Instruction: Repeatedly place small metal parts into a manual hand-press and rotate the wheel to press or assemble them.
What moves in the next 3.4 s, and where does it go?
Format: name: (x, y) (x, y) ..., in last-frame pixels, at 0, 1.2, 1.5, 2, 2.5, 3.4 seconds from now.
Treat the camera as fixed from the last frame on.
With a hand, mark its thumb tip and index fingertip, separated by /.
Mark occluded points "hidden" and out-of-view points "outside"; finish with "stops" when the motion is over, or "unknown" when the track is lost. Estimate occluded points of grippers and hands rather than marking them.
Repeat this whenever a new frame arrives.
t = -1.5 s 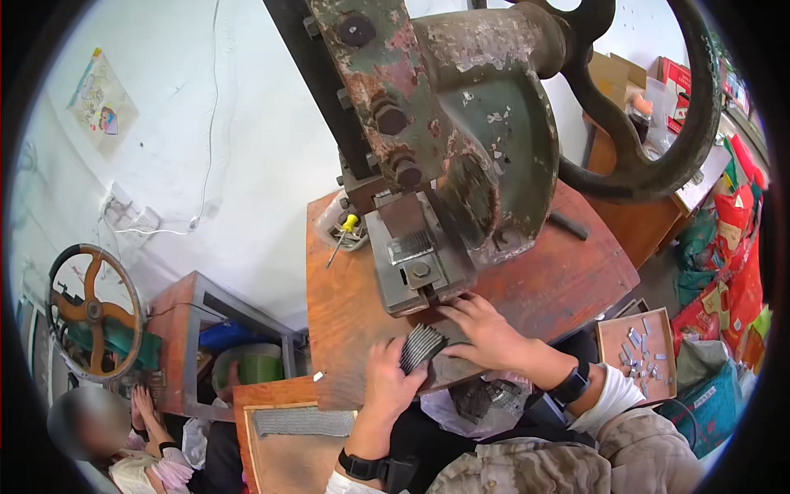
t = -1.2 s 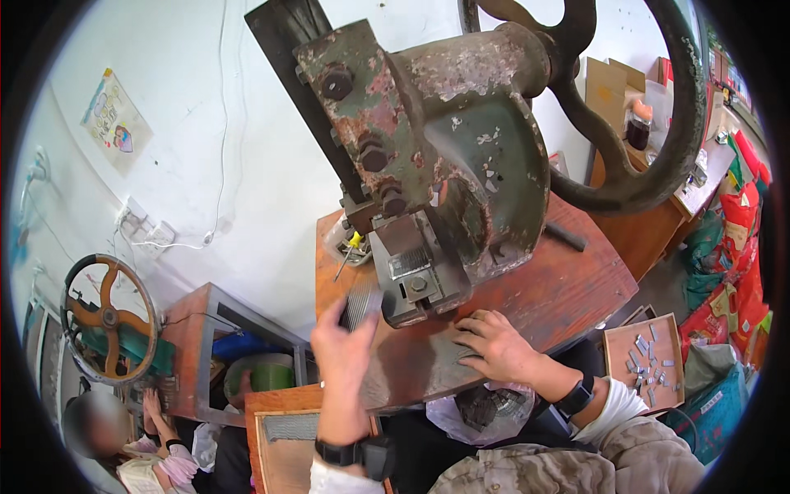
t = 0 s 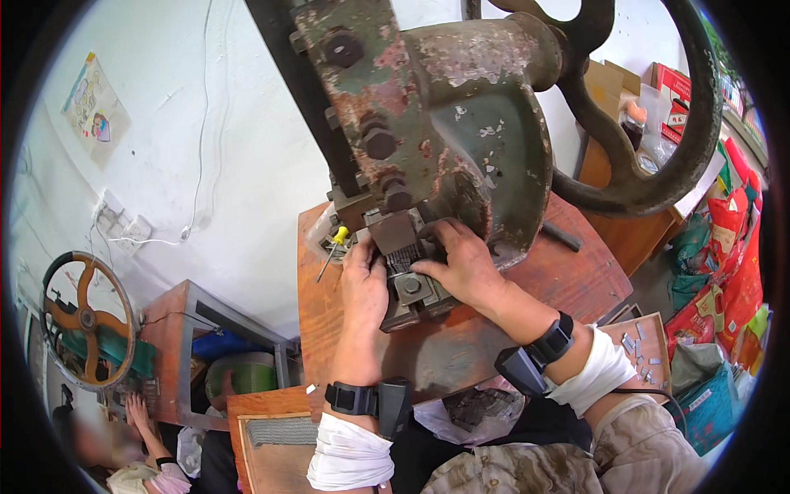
stack of thin metal strips: (402, 259) (402, 257) (402, 258) (403, 263) (396, 241) (411, 255)
left hand: (378, 259)/(374, 236) (391, 254)/(385, 240) (390, 255)/(383, 240) (387, 256)/(380, 236) (394, 252)/(387, 225) (391, 253)/(385, 230)
right hand: (418, 268)/(429, 231) (422, 263)/(416, 252) (410, 270)/(412, 254) (416, 276)/(416, 256) (428, 297)/(420, 244) (431, 278)/(433, 232)

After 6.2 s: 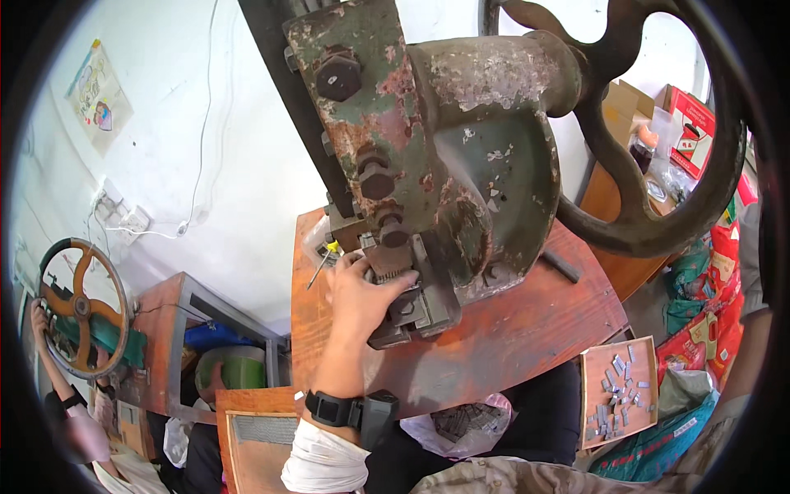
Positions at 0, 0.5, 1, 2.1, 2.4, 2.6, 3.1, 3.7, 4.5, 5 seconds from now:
stack of thin metal strips: (391, 272) (376, 270) (392, 379) (419, 375) (424, 371) (419, 371) (417, 370) (411, 373) (370, 417) (446, 429)
left hand: (405, 276)/(374, 260) (386, 273)/(368, 262) (390, 400)/(370, 373) (426, 391)/(385, 348) (424, 390)/(388, 349) (424, 390)/(400, 355) (417, 391)/(395, 356) (416, 392)/(376, 348) (330, 395)/(378, 396) (433, 417)/(436, 419)

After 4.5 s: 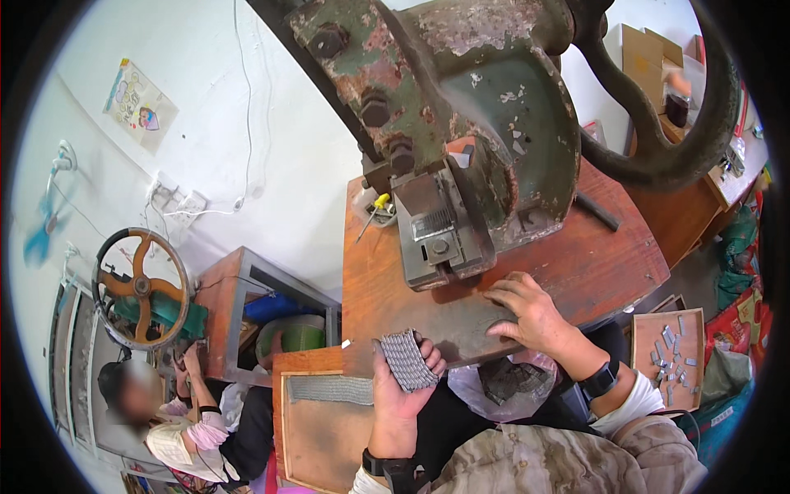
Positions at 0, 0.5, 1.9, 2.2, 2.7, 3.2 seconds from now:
stack of thin metal strips: (406, 361) (488, 387) hidden hidden hidden hidden
stack of thin metal strips: hidden hidden (302, 390) (301, 391) (283, 373) (419, 227)
left hand: (370, 337)/(415, 338) (476, 372)/(481, 376) (304, 392)/(297, 388) (304, 396)/(294, 388) (288, 376)/(283, 370) (423, 227)/(411, 216)
right hand: (490, 334)/(489, 292) (485, 324)/(482, 293) (531, 312)/(532, 291) (524, 313)/(529, 293) (505, 325)/(502, 300) (490, 326)/(489, 304)

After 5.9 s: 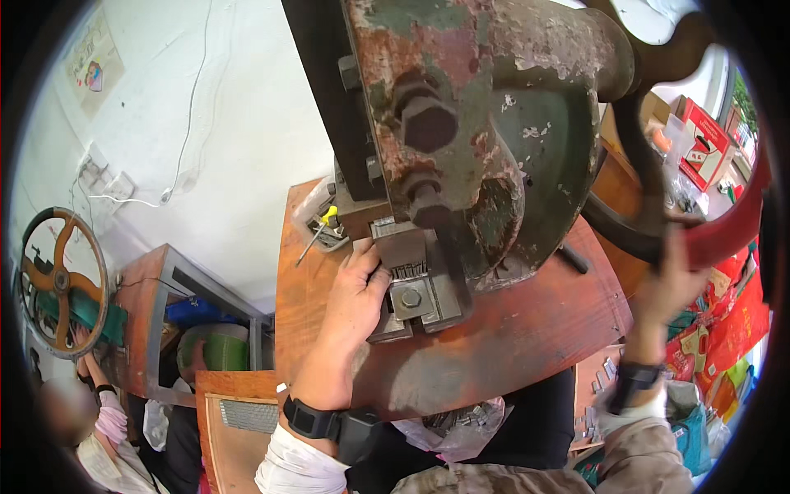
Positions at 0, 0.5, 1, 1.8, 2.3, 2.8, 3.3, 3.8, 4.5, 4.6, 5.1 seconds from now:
large dark press handwheel: (644, 68) (638, 61) (627, 50) (636, 61) stops
stack of thin metal strips: (406, 269) (403, 251) (327, 324) (386, 383) (391, 379) (399, 372) (400, 375) (395, 376) (361, 395) (349, 408) hidden
left hand: (382, 277)/(386, 247) (408, 255)/(379, 238) (336, 347)/(311, 331) (395, 393)/(376, 371) (398, 392)/(378, 366) (399, 395)/(350, 347) (407, 398)/(349, 340) (401, 396)/(340, 341) (339, 370)/(367, 366) (311, 380)/(357, 383) (404, 410)/(399, 408)

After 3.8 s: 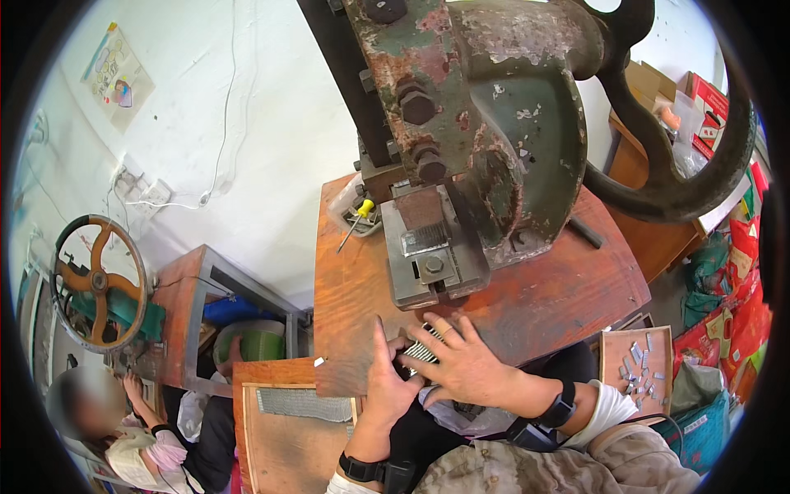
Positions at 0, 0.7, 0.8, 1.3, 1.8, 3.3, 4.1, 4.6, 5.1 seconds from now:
large dark press handwheel: (612, 40) (612, 40) (612, 40) (612, 40) (612, 40) (612, 40) (612, 40) (612, 40) (631, 40)
stack of thin metal strips: (421, 350) (390, 365) (378, 379) hidden hidden hidden hidden hidden hidden
stack of thin metal strips: hidden hidden hidden hidden (270, 404) (290, 323) (421, 242) (423, 237) (439, 242)
left hand: (428, 371)/(371, 318) (370, 342)/(396, 339) (344, 354)/(386, 354) (432, 392)/(428, 391) (265, 399)/(259, 405) (291, 336)/(290, 324) (403, 232)/(406, 218) (403, 248)/(406, 216) (423, 245)/(422, 219)
right hand: (429, 398)/(407, 355) (477, 356)/(479, 332) (480, 351)/(481, 330) (476, 347)/(476, 332) (496, 347)/(496, 332) (474, 354)/(475, 340) (471, 357)/(472, 339) (429, 252)/(450, 211) unknown

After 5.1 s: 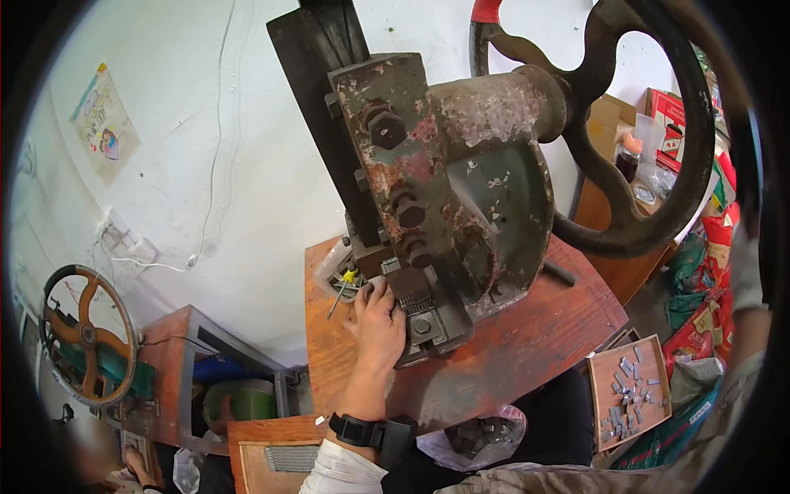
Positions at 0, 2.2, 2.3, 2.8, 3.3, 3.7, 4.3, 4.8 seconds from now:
large dark press handwheel: (580, 94) (561, 104) (561, 104) (561, 104) (561, 104) (561, 104) (561, 104) hidden
stack of thin metal strips: (416, 304) (421, 398) (414, 398) (412, 406) (414, 399) (402, 402) hidden hidden
left hand: (401, 308)/(398, 284) (416, 417)/(397, 391) (420, 416)/(398, 387) (420, 416)/(383, 382) (416, 417)/(387, 382) (396, 404)/(396, 395) (429, 445)/(422, 444) (272, 463)/(263, 467)
right hand: outside (473, 420)/(460, 399) (448, 435)/(426, 407) (434, 420)/(407, 386) (438, 414)/(420, 384) (472, 392)/(467, 363) (471, 393)/(466, 375) (489, 390)/(483, 377)

